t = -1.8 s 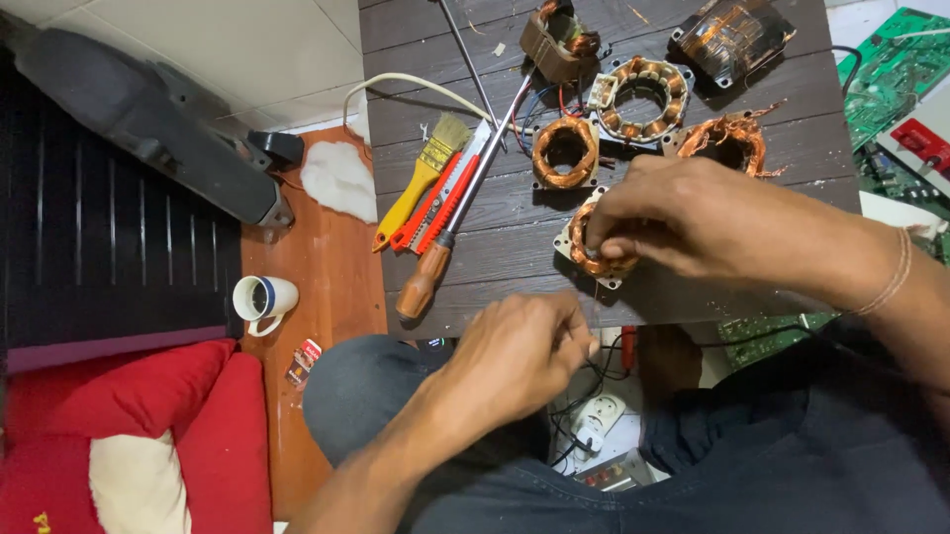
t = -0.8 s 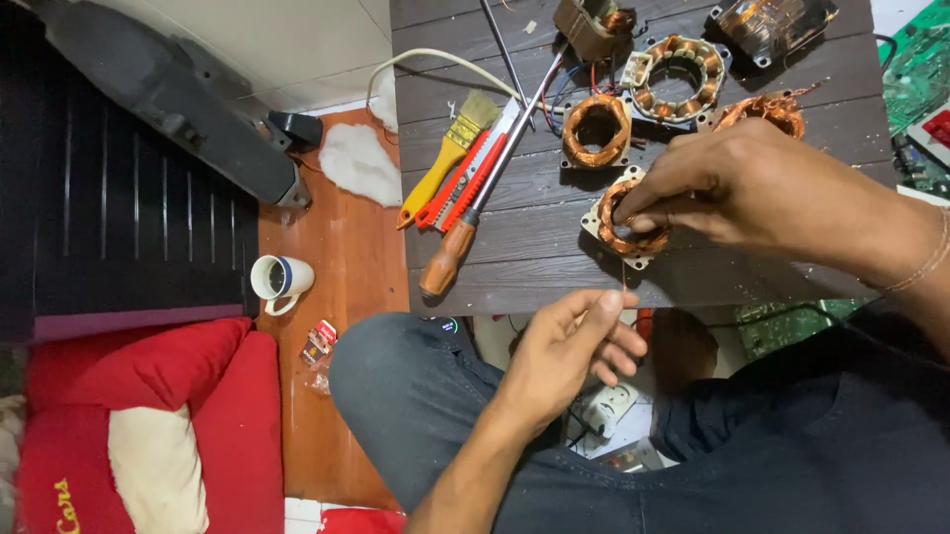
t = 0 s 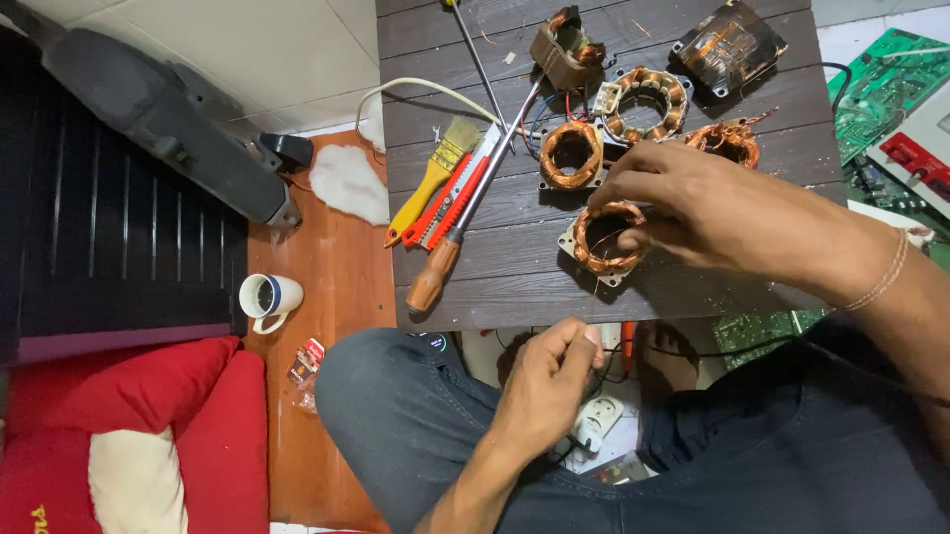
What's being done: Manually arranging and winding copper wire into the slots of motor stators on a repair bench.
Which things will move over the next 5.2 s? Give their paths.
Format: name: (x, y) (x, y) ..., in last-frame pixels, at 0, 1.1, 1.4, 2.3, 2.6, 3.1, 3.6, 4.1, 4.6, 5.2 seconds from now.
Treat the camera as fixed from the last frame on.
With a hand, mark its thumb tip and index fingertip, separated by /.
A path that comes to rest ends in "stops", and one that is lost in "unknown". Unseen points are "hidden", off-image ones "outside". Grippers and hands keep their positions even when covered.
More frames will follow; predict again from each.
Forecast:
thin copper wire strand: (597, 291) (594, 345) (591, 341) hidden hidden hidden hidden hidden (650, 144) (640, 175)
left hand: (591, 332)/(592, 370) (590, 433)/(600, 472) (594, 468)/(588, 521) (502, 360)/(518, 409) (514, 369)/(522, 420) (567, 99)/(571, 169) (569, 141)/(591, 180) (587, 257)/(586, 247) (577, 257)/(582, 262) (575, 257)/(576, 265)
right hand: (625, 244)/(592, 214) (628, 256)/(588, 205) (628, 255)/(588, 206) (610, 290)/(560, 228) (615, 271)/(561, 226) (597, 278)/(574, 250) (589, 248)/(595, 233) (598, 227)/(604, 215) (683, 103)/(706, 83) (730, 82)/(690, 75)

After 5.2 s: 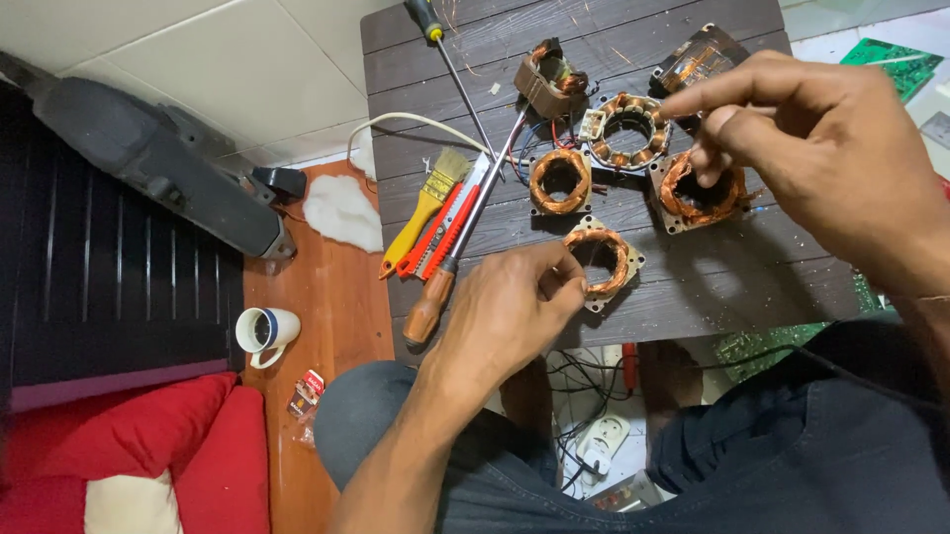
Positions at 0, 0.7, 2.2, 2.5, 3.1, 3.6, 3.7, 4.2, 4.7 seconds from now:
thin copper wire strand: (631, 200) (635, 206) (598, 250) (627, 243) (613, 231) (614, 242) (614, 245) (615, 256) (576, 308)
left hand: (571, 283)/(573, 290) (569, 283)/(573, 288) (560, 268)/(562, 281) (567, 267)/(562, 280) (568, 265)/(554, 275) (566, 264)/(554, 274) (566, 264)/(553, 274) (579, 309)/(557, 306) (556, 319)/(555, 338)
right hand: (713, 109)/(673, 102) (733, 71)/(730, 70) (617, 248)/(607, 237) (607, 260)/(600, 243) (595, 260)/(591, 239) (584, 256)/(582, 253) (582, 264)/(583, 259) (591, 283)/(586, 276) (582, 274)/(586, 263)

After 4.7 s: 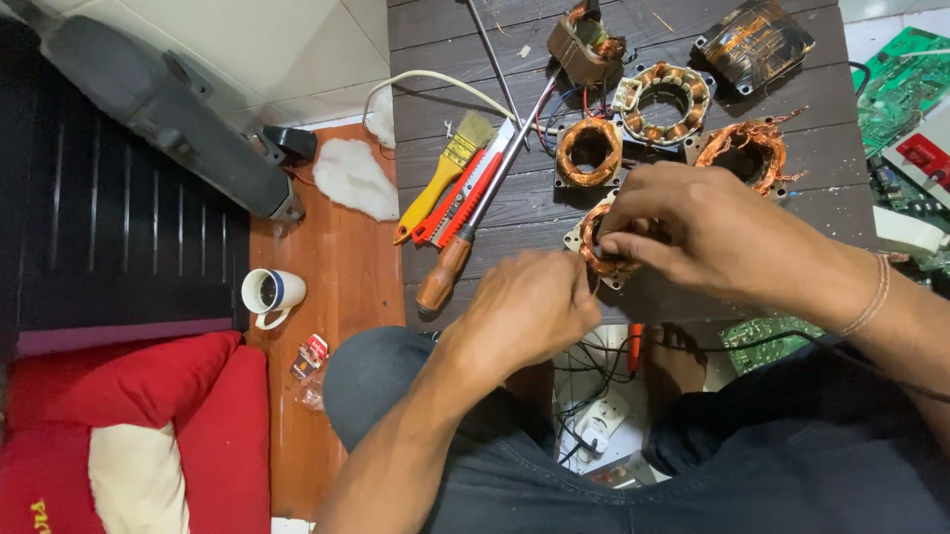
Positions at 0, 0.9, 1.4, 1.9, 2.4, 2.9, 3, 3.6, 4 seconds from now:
thin copper wire strand: (597, 286) (562, 380) (570, 396) hidden hidden hidden hidden (615, 226) (618, 223)
left hand: (575, 296)/(573, 315) (546, 452)/(535, 473) (552, 474)/(543, 489) (585, 338)/(565, 360) (588, 253)/(590, 240) (598, 260)/(602, 258) (597, 259)/(602, 262) (594, 258)/(596, 268) (591, 259)/(590, 269)
right hand: (607, 251)/(611, 240) (620, 284)/(616, 256) (616, 279)/(612, 253) (617, 302)/(593, 265) (618, 224)/(615, 213) (604, 220)/(608, 206) (612, 205)/(614, 192) (677, 123)/(695, 95) (716, 99)/(720, 84)

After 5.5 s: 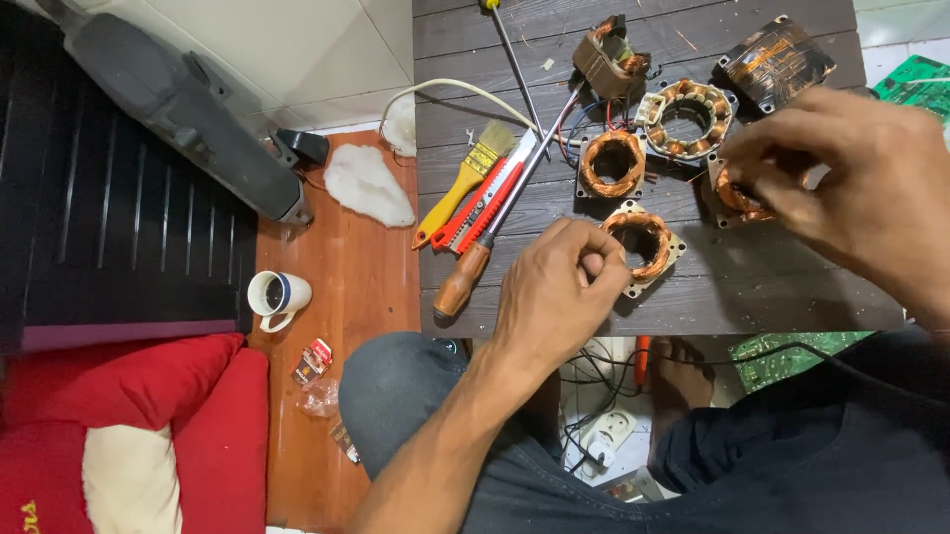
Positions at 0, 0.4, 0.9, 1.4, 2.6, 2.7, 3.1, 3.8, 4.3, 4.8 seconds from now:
thin copper wire strand: hidden (660, 248) (639, 247) (619, 246) (617, 316) (618, 317) (619, 331) (618, 299) hidden hidden
left hand: (608, 264)/(608, 270) (604, 259)/(609, 265) (601, 259)/(608, 263) (608, 254)/(610, 258) (587, 381)/(579, 399) (585, 396)/(572, 414) (586, 415)/(585, 438) (547, 368)/(558, 391) (586, 332)/(602, 357) (682, 170)/(666, 199)
right hand: (736, 174)/(729, 154) (654, 227)/(650, 209) (635, 241)/(644, 238) (620, 259)/(638, 247) (650, 306)/(629, 242) (652, 297)/(634, 257) (639, 299)/(641, 268) (651, 289)/(641, 268) (643, 287)/(642, 266) (653, 264)/(654, 240)

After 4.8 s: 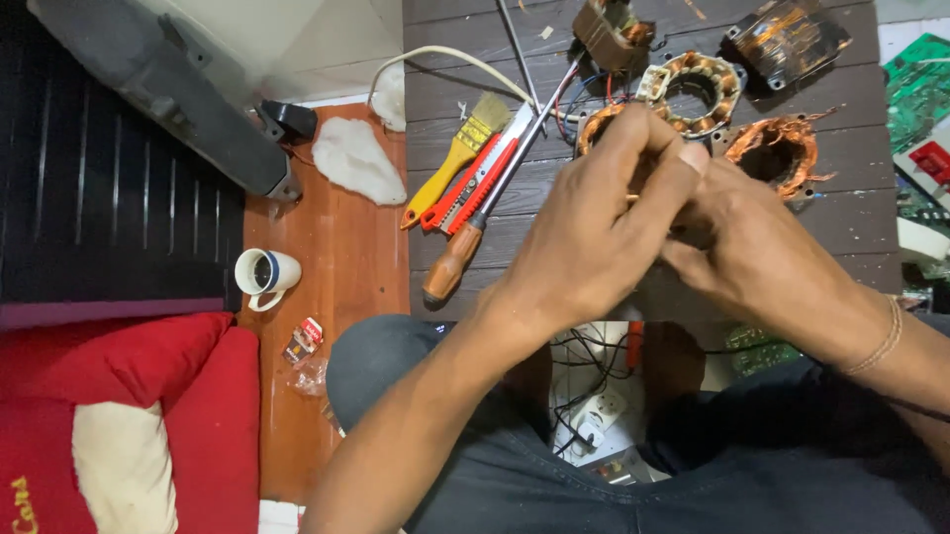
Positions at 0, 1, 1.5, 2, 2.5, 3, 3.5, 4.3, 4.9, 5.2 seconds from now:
thin copper wire strand: hidden hidden hidden hidden (647, 212) (643, 218) (652, 215) (675, 183) stops
left hand: (691, 155)/(672, 186) (628, 235)/(615, 247) (634, 240)/(619, 247) (631, 243)/(616, 250) (627, 236)/(615, 247) (624, 231)/(618, 236) (638, 205)/(635, 217) (658, 201)/(662, 201) (666, 201)/(669, 179) (670, 202)/(670, 188)
right hand: (653, 252)/(656, 227) (698, 147)/(709, 120) (693, 152)/(666, 145) (712, 137)/(696, 138) (668, 202)/(650, 194) (659, 213)/(645, 208) (666, 223)/(635, 210) (708, 182)/(701, 142) (683, 193)/(695, 158) (685, 208)/(686, 162)

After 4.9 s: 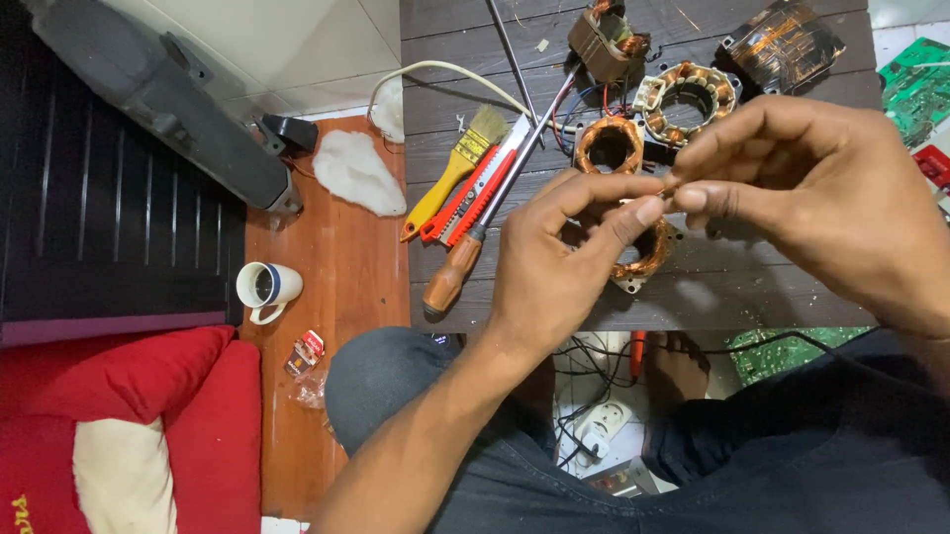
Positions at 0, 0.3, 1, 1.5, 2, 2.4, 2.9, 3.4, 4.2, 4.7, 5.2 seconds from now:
thin copper wire strand: (668, 193) (666, 194) (651, 192) (635, 186) (636, 198) (636, 207) hidden hidden (612, 293) hidden hidden
left hand: (656, 211)/(658, 189) (659, 213)/(659, 198) (627, 201)/(623, 202) (600, 207)/(617, 189) (618, 229)/(619, 221) (607, 227)/(600, 235) (600, 240)/(597, 245) (587, 288)/(576, 293) (592, 322)/(584, 345) (623, 338)/(601, 351) (618, 263)/(608, 293)
right hand: (673, 202)/(684, 167) (675, 217)/(675, 172) (676, 199)/(666, 181) (680, 198)/(646, 179) (692, 176)/(702, 162) (665, 208)/(660, 190) (626, 246)/(629, 230) (618, 260)/(621, 242) (636, 261)/(610, 232) (648, 302)/(626, 254) (673, 279)/(643, 271)

